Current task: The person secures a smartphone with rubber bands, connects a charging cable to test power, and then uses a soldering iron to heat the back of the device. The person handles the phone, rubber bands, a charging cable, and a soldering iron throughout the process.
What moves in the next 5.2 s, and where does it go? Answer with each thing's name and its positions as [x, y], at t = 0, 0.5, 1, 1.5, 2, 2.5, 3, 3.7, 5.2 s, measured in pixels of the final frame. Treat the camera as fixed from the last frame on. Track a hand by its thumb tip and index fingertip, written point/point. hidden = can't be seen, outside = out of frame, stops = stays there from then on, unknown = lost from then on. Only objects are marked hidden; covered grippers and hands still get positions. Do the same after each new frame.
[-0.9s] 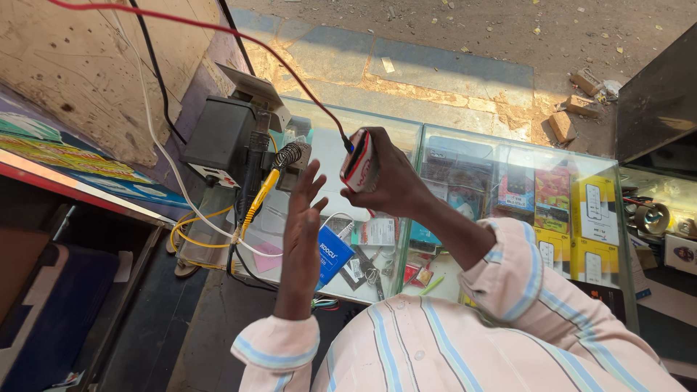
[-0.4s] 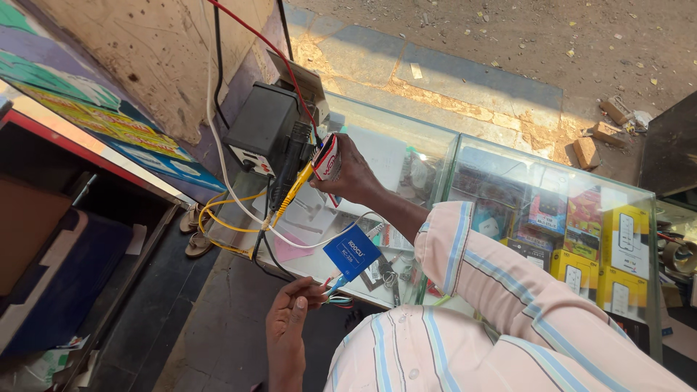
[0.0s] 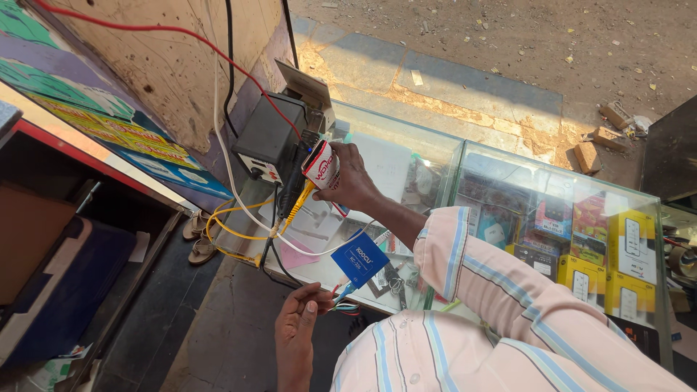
smartphone bundled with red-and-white pack: [320, 167] [331, 177] [327, 177] [343, 156] [360, 150] [365, 140] [309, 151] [316, 158] hidden
red charging cable: [212, 47] [212, 55] [209, 51] [255, 41] [338, 52] [367, 60] [222, 53] [201, 57] hidden
yellow soldering iron: [300, 201] [300, 201] [300, 201] [300, 201] [312, 186] [342, 193] [337, 202] [339, 199] hidden
left hand: [311, 300]/[317, 284] [315, 296]/[322, 282] [319, 295]/[325, 281] [323, 288]/[324, 274] [322, 210]/[299, 207] [336, 207]/[325, 212] [339, 212]/[331, 221] [348, 218]/[328, 219] [572, 355]/[582, 315]
right hand: [317, 198]/[329, 144] [334, 213]/[343, 154] [330, 211]/[342, 160] [337, 187]/[353, 138] [348, 175]/[368, 129] [348, 167]/[368, 121] [308, 185]/[319, 133] [317, 184]/[331, 132] [600, 378]/[613, 335]

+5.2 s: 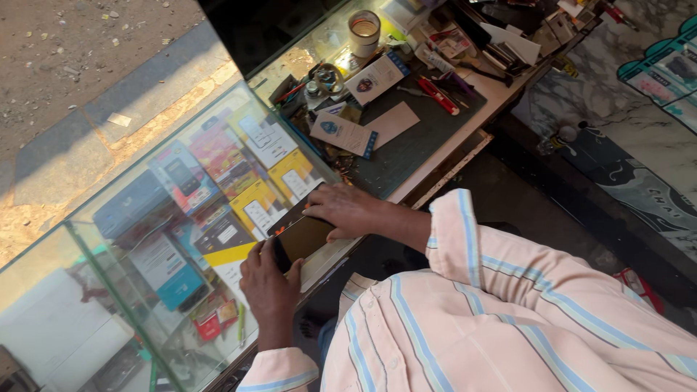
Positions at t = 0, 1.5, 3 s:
black phone display panel: [300, 238] [451, 110] outside
white screen protector pack with dark logo: [376, 78] [376, 78] [359, 85]
left hand: [301, 261]/[269, 237] [423, 132]/[419, 130] [368, 129]/[352, 141]
right hand: [331, 244]/[305, 211] [488, 100]/[470, 79] [387, 65]/[370, 55]

